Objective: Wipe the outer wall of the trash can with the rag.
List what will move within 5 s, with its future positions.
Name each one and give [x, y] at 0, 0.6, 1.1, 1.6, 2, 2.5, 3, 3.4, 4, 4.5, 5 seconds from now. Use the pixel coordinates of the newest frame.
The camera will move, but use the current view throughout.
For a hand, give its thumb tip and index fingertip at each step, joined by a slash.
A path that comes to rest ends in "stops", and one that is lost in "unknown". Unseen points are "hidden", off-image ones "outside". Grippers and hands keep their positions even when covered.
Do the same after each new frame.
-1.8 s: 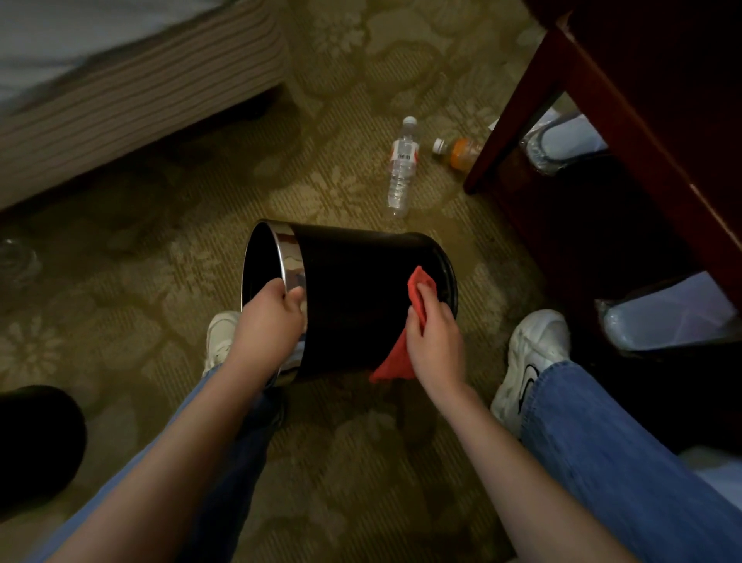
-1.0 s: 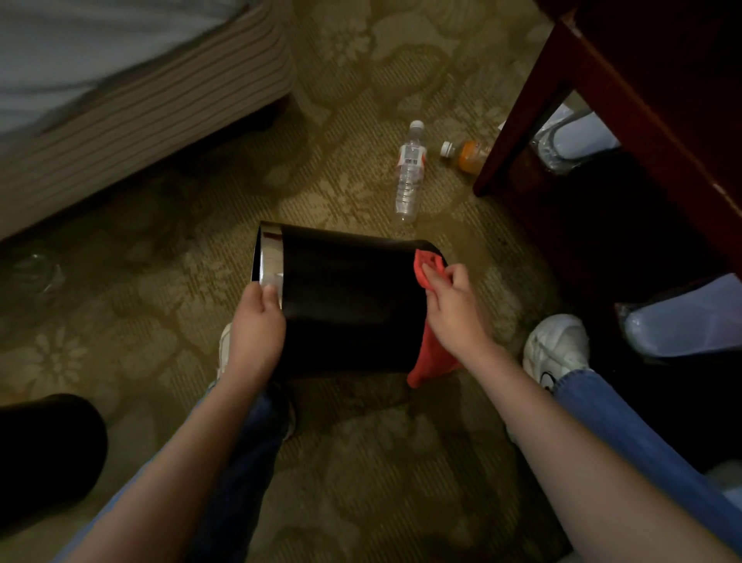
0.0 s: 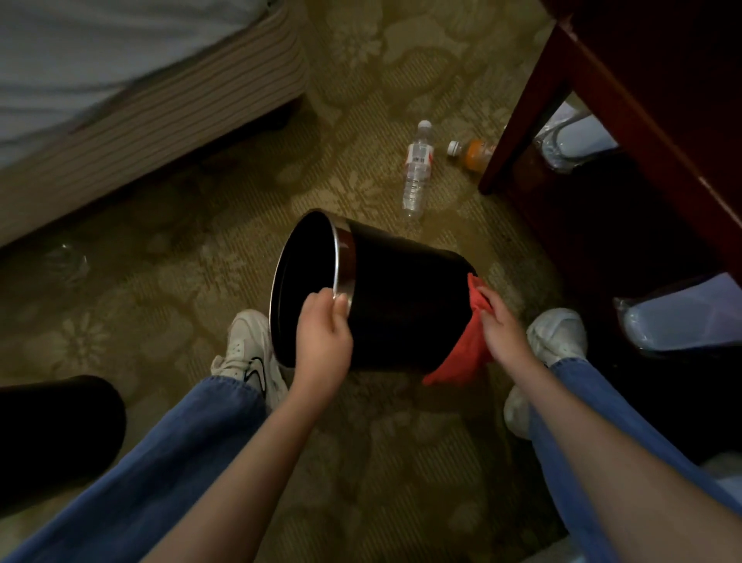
black trash can with silver rim: [371, 297] [343, 332] [332, 334] stops
red rag: [468, 337] [425, 309] [408, 314] [405, 316] [406, 326] [402, 322] [396, 323] [399, 323] [397, 321] [402, 324] [400, 329]
left hand: [339, 296]/[345, 315] [268, 358]/[282, 364] [257, 361]/[268, 365] [374, 347]/[356, 276] [373, 348]/[357, 278] [371, 344]/[354, 274] [371, 344]/[354, 274] [371, 344]/[355, 275] [370, 340]/[353, 272] [371, 344]/[355, 277] [373, 347]/[356, 279]
right hand: [479, 301]/[472, 281] [423, 306]/[424, 271] [407, 321]/[408, 287] [401, 313]/[399, 281] [408, 341]/[404, 314] [405, 327]/[402, 297] [402, 287]/[395, 262] [394, 277]/[388, 259] [399, 284]/[391, 261] [409, 306]/[399, 275] [402, 286]/[392, 268]

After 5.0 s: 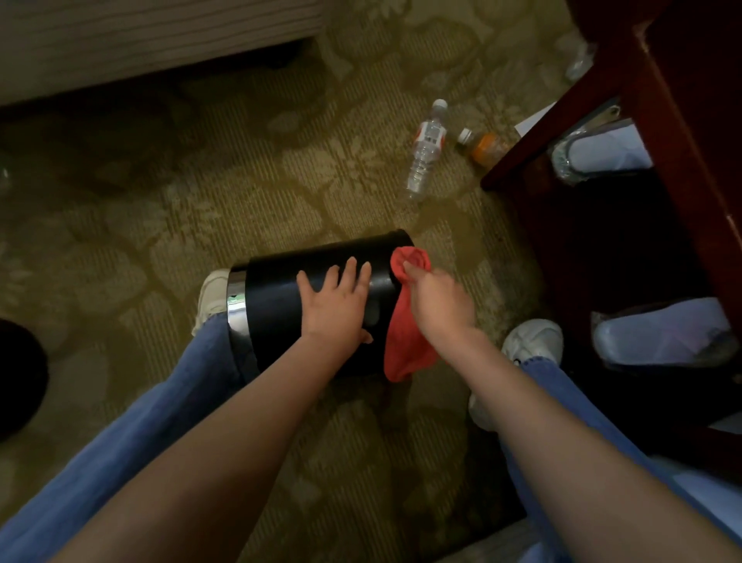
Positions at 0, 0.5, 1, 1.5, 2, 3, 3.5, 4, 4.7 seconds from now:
red rag: [405, 316] [428, 184] [397, 281] [398, 285] [385, 266] [390, 269] [399, 272] [389, 239] [392, 253]
left hand: [371, 330]/[365, 256] [369, 326]/[364, 251] [370, 328]/[365, 254] [371, 327]/[365, 251] [369, 328]/[364, 255] [367, 331]/[363, 256] [370, 333]/[364, 258] [367, 321]/[360, 249] [368, 315]/[358, 245]
right hand: [416, 272]/[404, 251] [421, 195]/[440, 172] [426, 296]/[445, 265] [402, 337]/[414, 309] [388, 266]/[398, 237] [407, 284]/[402, 253] [418, 295]/[416, 256] [405, 234]/[396, 221] [406, 270]/[411, 241]

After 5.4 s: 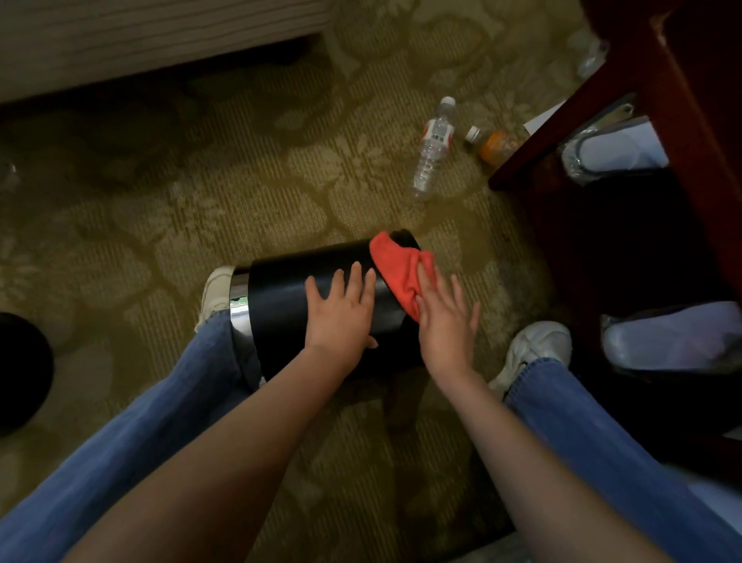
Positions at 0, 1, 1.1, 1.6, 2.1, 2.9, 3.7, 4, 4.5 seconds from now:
black trash can with silver rim: [329, 309] [329, 308] [331, 306] [330, 307] [336, 310] [338, 334] [348, 366] [351, 374] [350, 371]
red rag: [401, 272] [403, 279] [398, 252] [412, 291] [489, 332] [430, 294] [432, 304] [437, 331] [415, 308]
left hand: [375, 334]/[369, 261] [376, 330]/[369, 258] [375, 332]/[369, 260] [374, 329]/[369, 255] [381, 298]/[371, 250] [377, 316]/[356, 269] [384, 369]/[372, 301] [386, 391]/[371, 312] [385, 392]/[368, 313]
right hand: [418, 298]/[422, 259] [422, 322]/[416, 285] [417, 275]/[408, 249] [429, 344]/[417, 320] [514, 282]/[502, 275] [433, 297]/[426, 290] [430, 313]/[429, 304] [437, 360]/[429, 339] [428, 305]/[418, 298]

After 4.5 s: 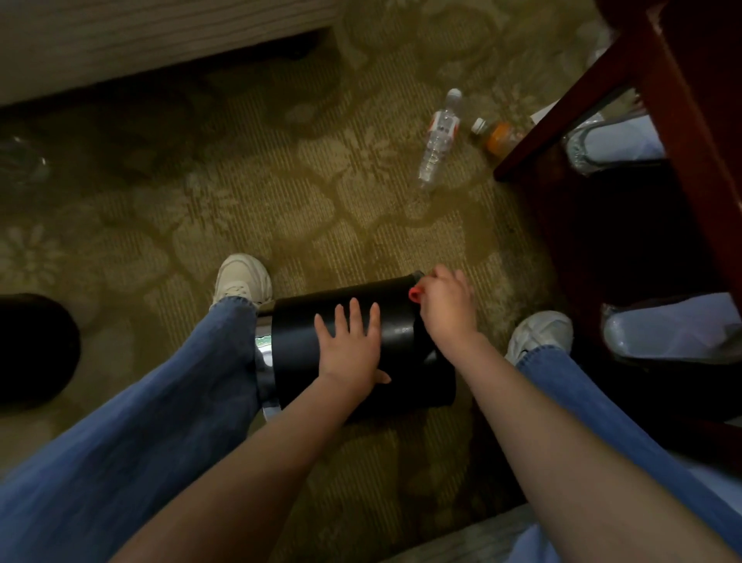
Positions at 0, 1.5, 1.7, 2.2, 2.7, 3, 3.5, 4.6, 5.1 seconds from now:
black trash can with silver rim: [354, 351] [355, 353] [356, 356] [355, 359] [357, 362] [355, 362] [353, 362] [356, 370] [358, 375]
red rag: [416, 293] [431, 326] [410, 289] [437, 347] [410, 280] [439, 347] [420, 309] [436, 349] [413, 297]
left hand: [386, 371]/[371, 296] [392, 377]/[370, 304] [392, 380]/[371, 306] [395, 386]/[373, 310] [394, 387]/[373, 312] [395, 387]/[372, 314] [395, 386]/[374, 314] [400, 396]/[379, 325] [393, 401]/[381, 341]
right hand: [428, 289]/[419, 283] [438, 338]/[431, 326] [420, 289]/[415, 277] [444, 359]/[434, 349] [419, 292]/[412, 278] [437, 369]/[435, 355] [427, 314]/[424, 298] [438, 365]/[435, 348] [418, 297]/[415, 285]

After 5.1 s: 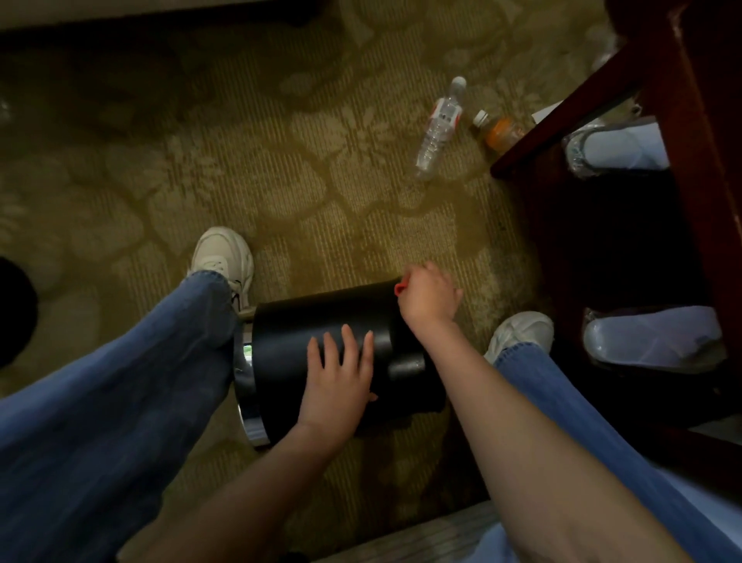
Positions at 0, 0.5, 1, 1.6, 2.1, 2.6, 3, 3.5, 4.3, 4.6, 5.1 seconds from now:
black trash can with silver rim: [339, 362] [341, 375] [350, 350] [347, 329] [345, 342] [347, 342] [345, 342] [346, 338] [346, 342] [345, 343] [347, 332]
red rag: [401, 287] [412, 314] [445, 331] [439, 338] [435, 368] [436, 294] [437, 346] [431, 293] [433, 298] [437, 356] [429, 280]
left hand: [373, 391]/[365, 329] [285, 330]/[246, 321] [298, 271]/[274, 266] [303, 300]/[261, 260] [367, 355]/[372, 285] [363, 369]/[373, 290] [363, 372]/[372, 290] [362, 365]/[370, 287] [363, 375]/[369, 296] [363, 375]/[370, 297] [367, 366]/[364, 286]
right hand: [406, 287]/[404, 275] [417, 311]/[415, 303] [438, 329]/[444, 326] [435, 337]/[439, 333] [432, 369]/[431, 362] [445, 294]/[436, 289] [440, 356]/[431, 348] [439, 293]/[431, 287] [434, 297]/[428, 294] [435, 366]/[430, 355] [436, 279]/[430, 276]

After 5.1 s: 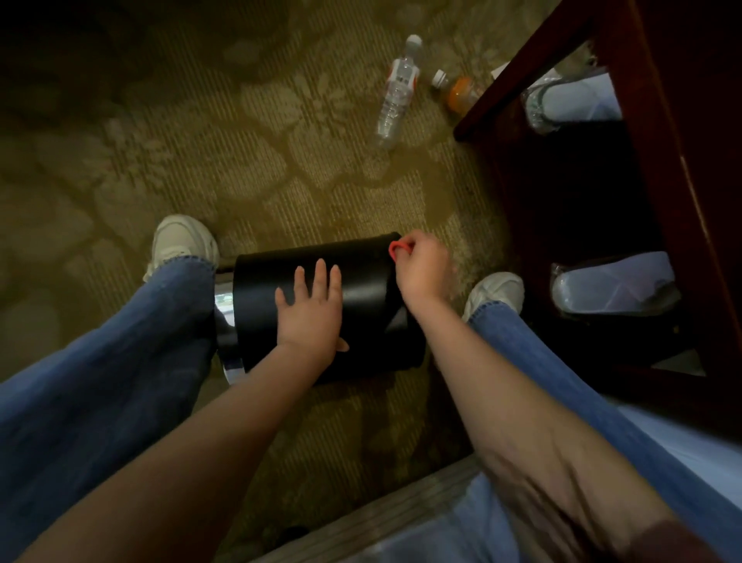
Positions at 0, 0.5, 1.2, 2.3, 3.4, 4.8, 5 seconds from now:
black trash can with silver rim: [320, 309] [318, 309] [318, 308] [314, 309] [320, 308] [314, 292] [315, 286]
red rag: [398, 248] [410, 307] [414, 312] [413, 325] [404, 255] [409, 253] [403, 247]
left hand: [343, 340]/[332, 261] [341, 336]/[331, 256] [340, 334]/[332, 255] [343, 341]/[333, 262] [342, 337]/[333, 258] [338, 298]/[328, 224] [339, 284]/[337, 222]
right hand: [404, 247]/[398, 245] [410, 320]/[406, 309] [412, 323]/[406, 314] [414, 250]/[411, 248] [411, 249]/[406, 245] [409, 261]/[404, 250] [405, 243]/[399, 234]

